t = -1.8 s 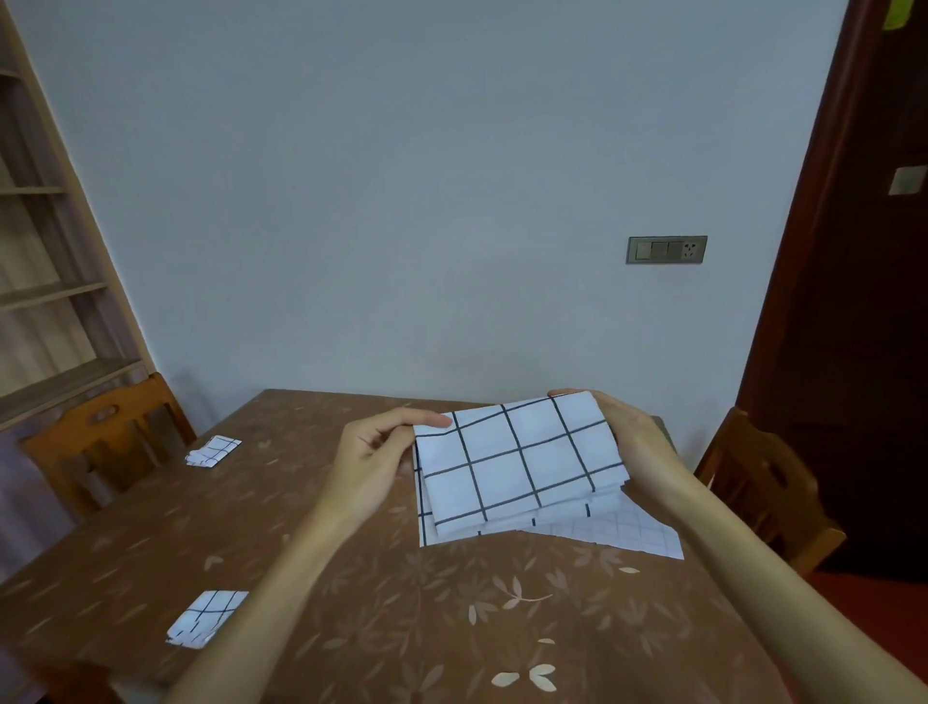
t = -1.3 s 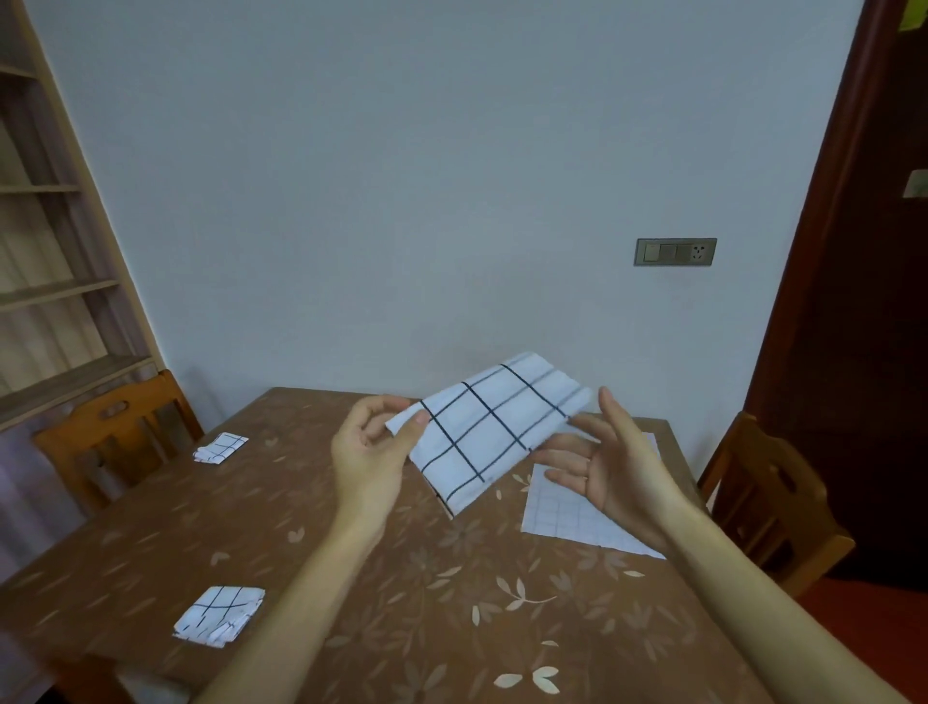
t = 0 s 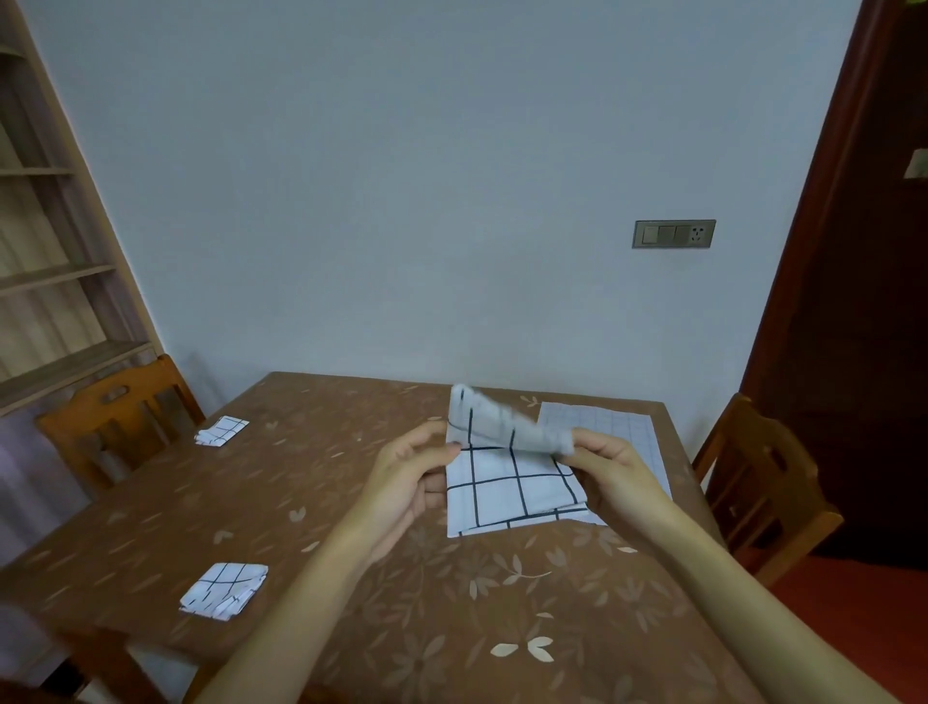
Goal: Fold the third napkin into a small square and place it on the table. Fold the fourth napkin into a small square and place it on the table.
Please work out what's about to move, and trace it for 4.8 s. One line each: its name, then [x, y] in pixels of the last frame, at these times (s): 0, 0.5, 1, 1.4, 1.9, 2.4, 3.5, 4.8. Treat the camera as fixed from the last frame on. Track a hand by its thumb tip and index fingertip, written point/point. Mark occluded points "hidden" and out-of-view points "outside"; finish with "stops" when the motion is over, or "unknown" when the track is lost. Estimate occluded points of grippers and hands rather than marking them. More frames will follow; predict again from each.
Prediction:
white black-grid napkin: [508, 467] [512, 480] [517, 494] [528, 582] [536, 655] stops
left hand: [454, 451]/[474, 439] [471, 472]/[480, 456] [492, 486]/[498, 486] [497, 577]/[495, 574] [508, 676]/[510, 632] [507, 694]/[512, 644] [717, 679]/[720, 675] [700, 521]/[702, 527]
right hand: [554, 453]/[531, 451] [537, 439]/[522, 446] [541, 475]/[531, 483] [563, 596]/[561, 595] [568, 672]/[581, 654] [567, 688]/[566, 639] outside [762, 513]/[755, 518]

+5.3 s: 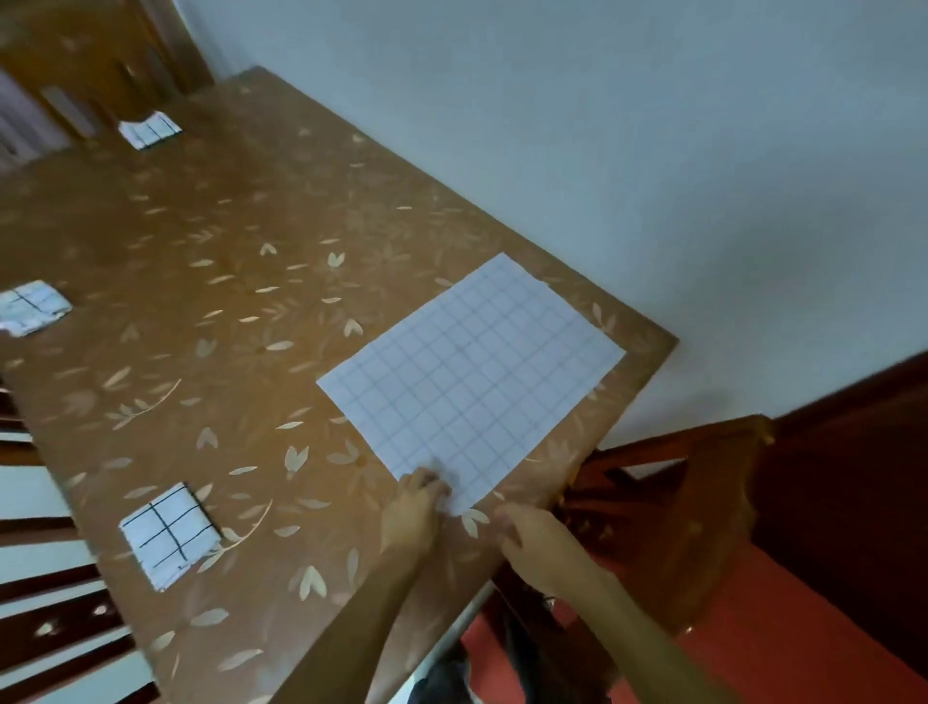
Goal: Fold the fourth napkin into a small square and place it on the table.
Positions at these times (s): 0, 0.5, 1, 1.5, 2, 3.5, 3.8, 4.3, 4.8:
white black-grid napkin: [473, 377] [492, 368] [490, 368] [502, 293] [558, 289] [533, 397] [507, 324] [494, 240] [530, 330]
left hand: [436, 513]/[446, 492] [489, 457]/[487, 466] [401, 395]/[400, 391] [368, 291]/[275, 244] [445, 249]/[438, 231] [494, 254]/[505, 277] [425, 202]/[450, 188] [350, 164]/[385, 113] [381, 285]/[381, 245]
right hand: [500, 524]/[491, 514] [503, 473]/[495, 449] [494, 385]/[507, 393] [588, 181]/[580, 204] [735, 73]/[737, 126] [468, 337]/[444, 304] [487, 376]/[488, 374] [584, 303]/[635, 247] [626, 232]/[622, 218]

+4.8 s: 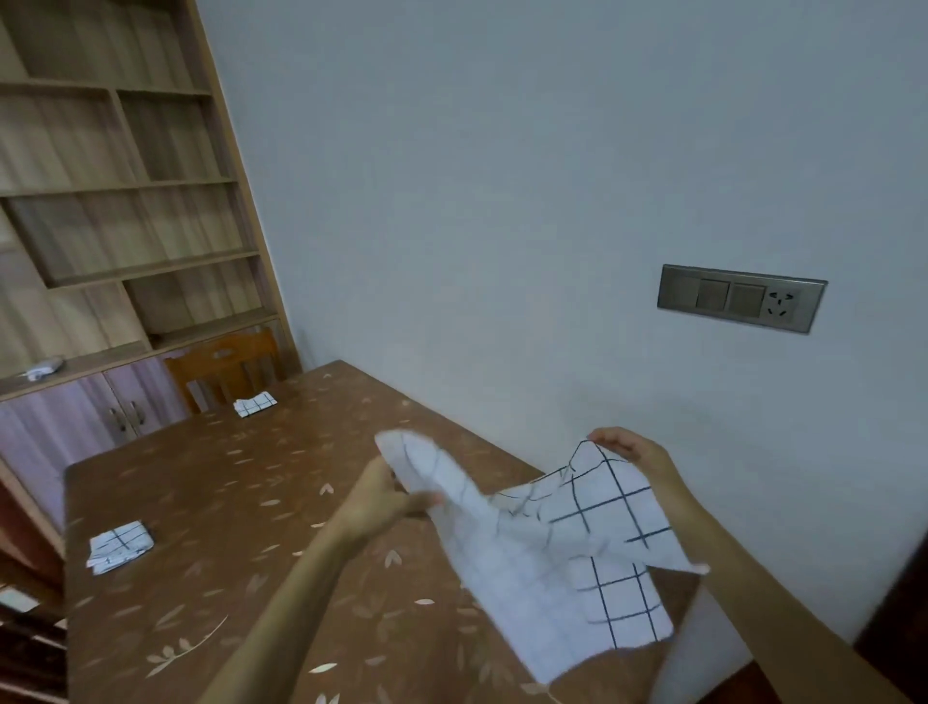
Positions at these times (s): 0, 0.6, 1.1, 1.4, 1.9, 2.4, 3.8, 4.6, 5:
white black-grid napkin: [551, 544] [545, 430] [552, 450] [556, 462] [563, 484] [537, 478] [573, 488] [568, 473] [547, 498]
left hand: [438, 496]/[439, 469] [430, 428]/[385, 372] unknown
right hand: [598, 456]/[591, 447] [651, 396]/[633, 390] unknown

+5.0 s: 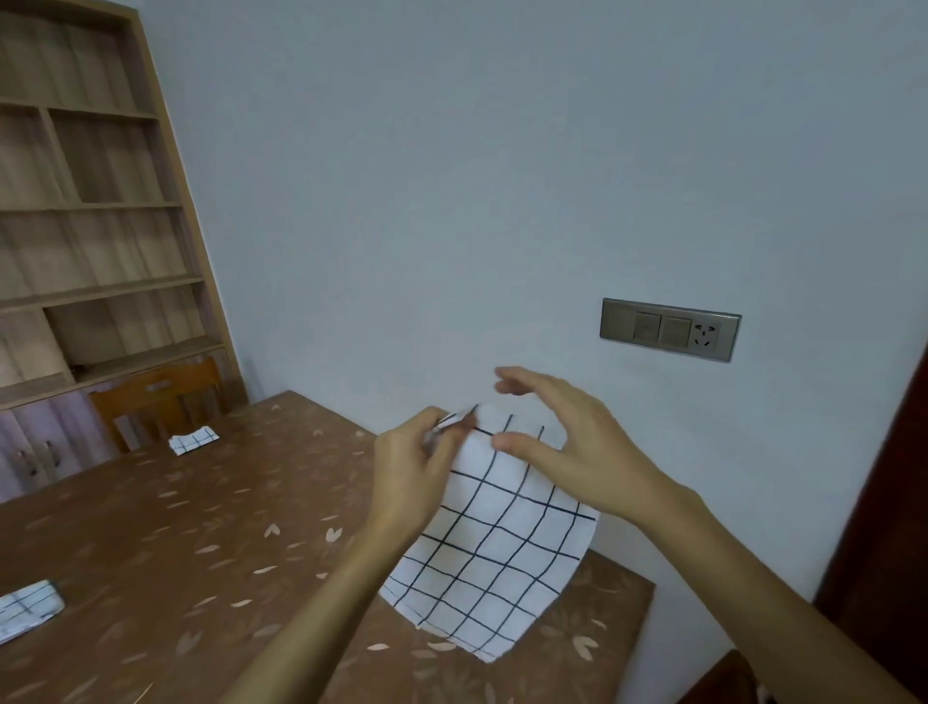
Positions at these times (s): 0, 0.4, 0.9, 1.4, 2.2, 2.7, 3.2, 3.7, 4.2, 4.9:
white black-grid napkin: [496, 530] [482, 556] [486, 568] [467, 510] [455, 497] [471, 510] [480, 558] [463, 508] [479, 511] [452, 506]
left hand: [464, 420]/[466, 446] [461, 450]/[435, 493] [448, 536]/[456, 526] [427, 465]/[433, 457] [398, 518]/[404, 479] [378, 487]/[397, 486] [360, 490]/[382, 507] [384, 490]/[379, 444] [434, 521]/[432, 481] [446, 506]/[425, 457]
right hand: [494, 435]/[494, 378] [477, 407]/[471, 413] [490, 405]/[483, 411] [553, 428]/[592, 375] [513, 488]/[507, 472] [544, 473]/[527, 464] [573, 484]/[558, 494] [533, 489]/[527, 468] [493, 476]/[502, 472] [513, 479]/[500, 465]

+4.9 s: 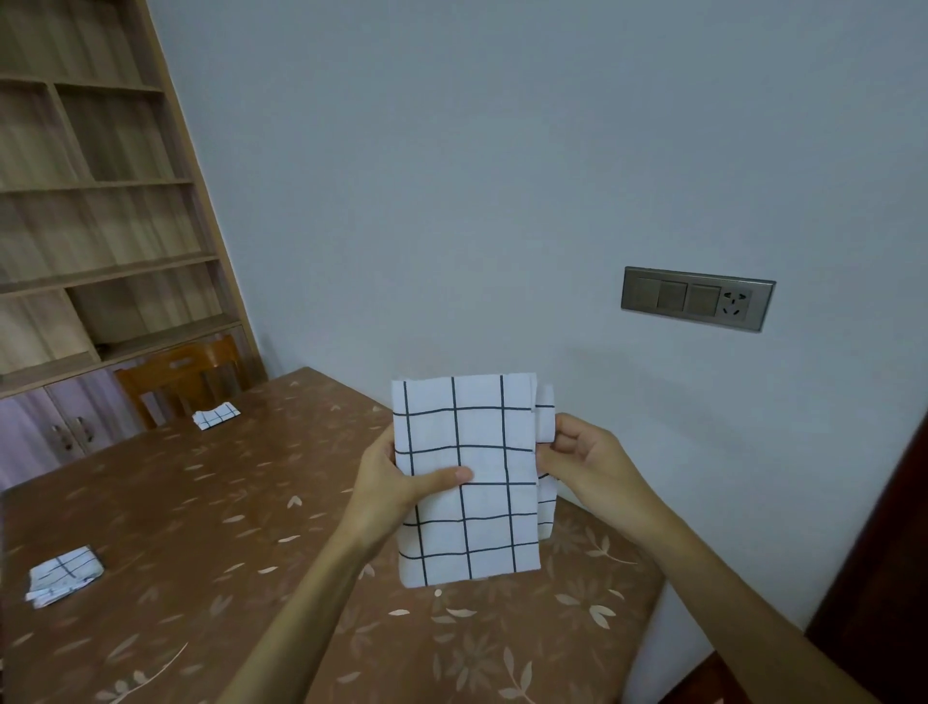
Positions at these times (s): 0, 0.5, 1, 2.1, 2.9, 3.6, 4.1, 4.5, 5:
white black-grid napkin: [471, 479] [492, 474] [497, 472] [505, 456] [490, 505] [502, 511] [491, 488] [494, 478] [492, 491]
left hand: [465, 478]/[443, 430] [438, 446]/[441, 426] [435, 447]/[432, 438] [446, 450]/[462, 442] [401, 459]/[422, 463] [454, 488]/[452, 464] [471, 460]/[477, 451] [476, 457]/[479, 438] [451, 483]/[459, 462]
right hand: [533, 452]/[519, 438] [535, 425]/[533, 425] [539, 417]/[530, 404] [549, 401]/[539, 401] [561, 453]/[543, 463] [526, 471]/[524, 409] [527, 422]/[514, 417] [501, 444]/[493, 433] [526, 482]/[516, 466]

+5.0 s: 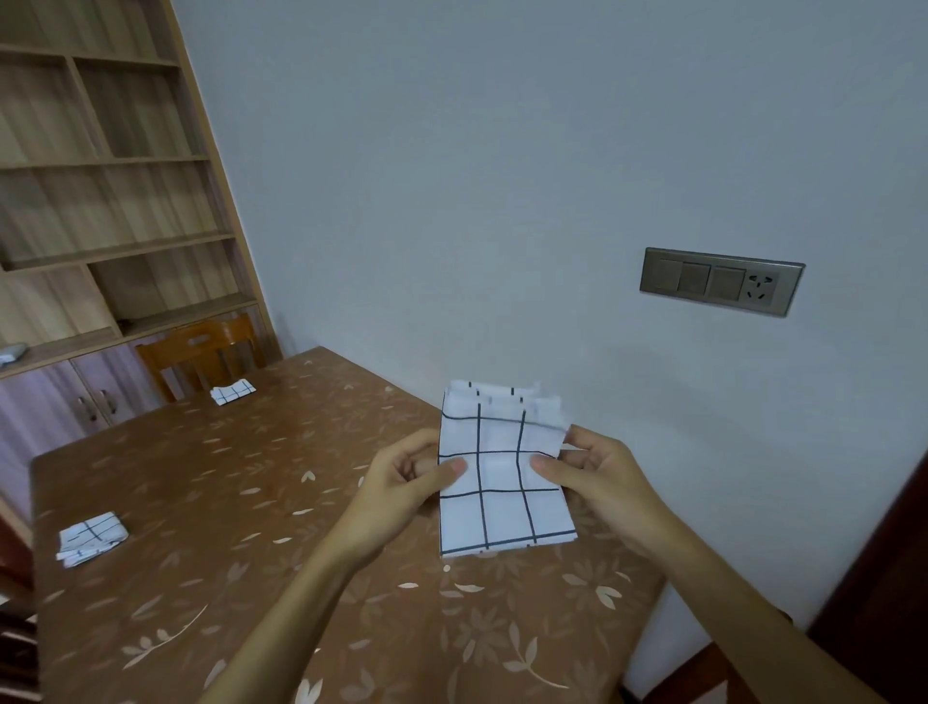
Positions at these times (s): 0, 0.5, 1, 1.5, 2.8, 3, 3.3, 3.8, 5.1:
white black-grid napkin: [503, 469] [512, 480] [507, 519] [512, 612] [525, 628] [530, 631] [554, 649] [563, 666] [501, 698]
left hand: [463, 460]/[471, 439] [472, 468]/[476, 463] [496, 539]/[495, 527] [533, 671]/[503, 588] outside/[529, 703] [511, 695]/[500, 675] outside outside outside
right hand: [537, 462]/[528, 445] [552, 440]/[534, 442] [542, 474]/[540, 500] [544, 594]/[542, 582] [545, 653]/[539, 619] [562, 665]/[548, 635] [589, 679]/[571, 654] outside/[566, 669] unknown

